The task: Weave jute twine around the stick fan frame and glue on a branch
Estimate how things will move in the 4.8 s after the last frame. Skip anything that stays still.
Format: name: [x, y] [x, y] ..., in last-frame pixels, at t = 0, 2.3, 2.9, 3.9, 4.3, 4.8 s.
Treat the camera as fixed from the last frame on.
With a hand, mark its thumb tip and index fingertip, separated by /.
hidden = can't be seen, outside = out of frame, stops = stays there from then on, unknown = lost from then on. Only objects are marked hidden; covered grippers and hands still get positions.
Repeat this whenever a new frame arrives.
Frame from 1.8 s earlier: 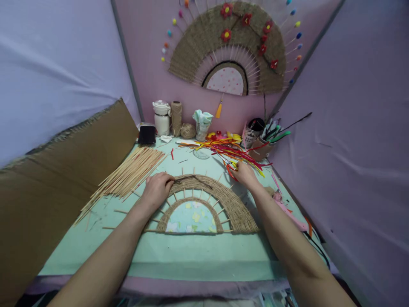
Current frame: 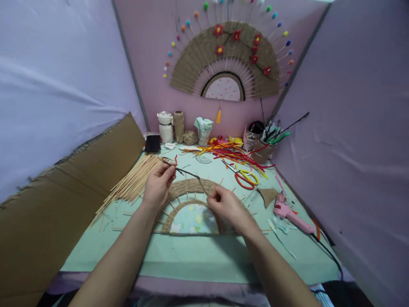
red and yellow scissors: [242, 177] [221, 208] [212, 208] [187, 189] [179, 181] [226, 167]
thin dark branch: [188, 173] [193, 214] [195, 215] [185, 203] [180, 200] [186, 185]
left hand: [175, 166]/[173, 165] [194, 182]/[197, 180] [194, 181]/[195, 181] [190, 173]/[190, 175] [186, 170]/[185, 171] [169, 165]/[169, 164]
right hand: [211, 200]/[212, 203] [221, 218]/[224, 216] [217, 202]/[213, 211] [206, 164]/[203, 194] [192, 162]/[197, 188] [227, 167]/[236, 169]

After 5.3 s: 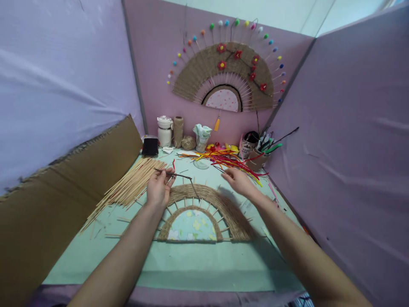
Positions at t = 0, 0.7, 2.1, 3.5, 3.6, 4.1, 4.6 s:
thin dark branch: [188, 177] [193, 185] stops
left hand: [167, 169]/[165, 171] [171, 192]/[172, 189] [170, 194]/[170, 195] [168, 197]/[169, 195] [167, 195]/[169, 192] [155, 188]/[156, 185] [146, 187]/[145, 188]
right hand: [222, 177]/[223, 176] [211, 191]/[207, 190] [220, 190]/[217, 190] [217, 189]/[216, 188] [223, 186]/[221, 185] [260, 204]/[258, 205] [292, 220]/[290, 221]

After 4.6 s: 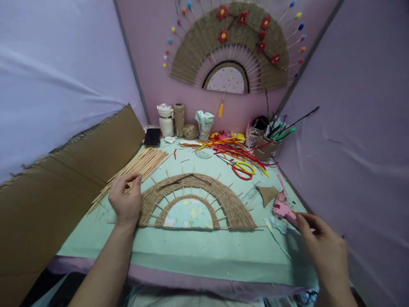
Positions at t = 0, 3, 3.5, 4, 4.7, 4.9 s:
thin dark branch: [189, 176] [208, 170] [208, 170] [209, 170] [207, 170] [205, 169]
pink hot glue gun: [288, 215] [222, 188] [220, 189] [222, 190] [216, 191] [211, 194]
left hand: [139, 175]/[139, 177] [187, 202]/[192, 200] stops
right hand: [296, 214]/[295, 215] [232, 201]/[225, 195] [231, 201]/[224, 199] [232, 202]/[225, 203] [230, 202]/[221, 203] unknown

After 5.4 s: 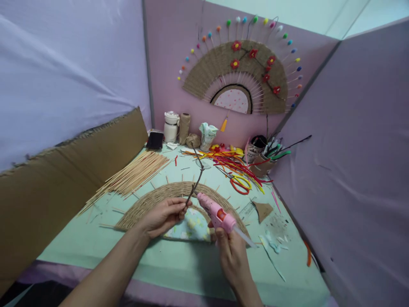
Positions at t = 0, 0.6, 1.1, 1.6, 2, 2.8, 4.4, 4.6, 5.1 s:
thin dark branch: [201, 173] [200, 173] [199, 173] [197, 172] [184, 169] [207, 186] [189, 170] [185, 171] [187, 181]
pink hot glue gun: [216, 212] [214, 214] [212, 213] [212, 217] [210, 219] [236, 201] [250, 208] [285, 219] [286, 230]
left hand: [187, 206]/[190, 203] [187, 207]/[190, 203] [187, 207]/[190, 204] [187, 205]/[189, 203] [183, 201]/[184, 196] [188, 223]/[191, 221] [176, 200]/[177, 200] [160, 188]/[163, 189] [162, 191]/[162, 194]
right hand: [219, 226]/[211, 224] [215, 227]/[210, 229] [214, 226]/[210, 224] [213, 228]/[209, 224] [212, 232]/[206, 232] [237, 213]/[228, 209] [251, 220]/[241, 214] [282, 224]/[274, 226] [283, 232]/[291, 234]

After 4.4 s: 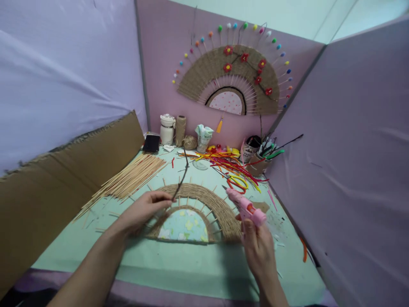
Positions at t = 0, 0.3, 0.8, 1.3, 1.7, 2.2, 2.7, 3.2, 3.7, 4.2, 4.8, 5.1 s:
thin dark branch: [185, 171] [182, 173] [184, 183] [186, 184] [185, 185] [185, 185] [186, 186] [185, 186] [186, 185] [186, 186] [190, 185] [190, 185]
pink hot glue gun: [245, 207] [280, 217] [282, 228] [284, 235] stops
left hand: [173, 202]/[174, 202] [157, 190]/[160, 191] [159, 193]/[159, 196] [160, 193]/[161, 195] [159, 195]/[161, 195] [161, 195]/[162, 194] [162, 196]/[165, 194] [159, 193]/[165, 189] [150, 195]/[159, 195] [153, 195]/[161, 192] [181, 190]/[187, 188] [181, 190]/[187, 190]
right hand: [246, 219]/[237, 213] [277, 222]/[269, 224] [279, 230]/[287, 232] [235, 202]/[230, 191] [202, 196]/[192, 186] [202, 196]/[192, 188] [200, 197]/[192, 190] [211, 190]/[202, 179] [203, 195]/[200, 198] [206, 195]/[199, 193] [208, 193]/[202, 190] [207, 194]/[202, 190]

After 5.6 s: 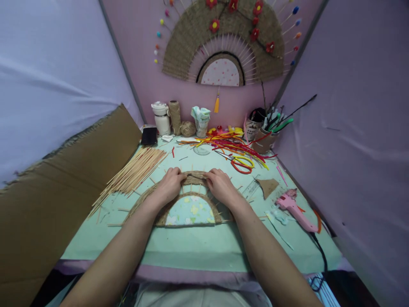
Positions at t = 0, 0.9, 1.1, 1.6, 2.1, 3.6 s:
thin dark branch: [190, 173] [189, 173] [189, 173] [190, 172] [188, 173] [186, 165]
woven jute fan with mint floral center: [190, 198] [190, 198] [190, 198] [190, 198] [190, 198] [192, 190]
left hand: [184, 178]/[188, 180] [172, 179]/[182, 175] [173, 181]/[184, 177] [171, 179]/[181, 174] [150, 173]/[153, 167] [173, 241]/[169, 222]
right hand: [208, 178]/[203, 176] [210, 180]/[200, 179] [208, 182]/[200, 183] [210, 180]/[201, 177] [232, 168]/[227, 162] [210, 210]/[214, 207]

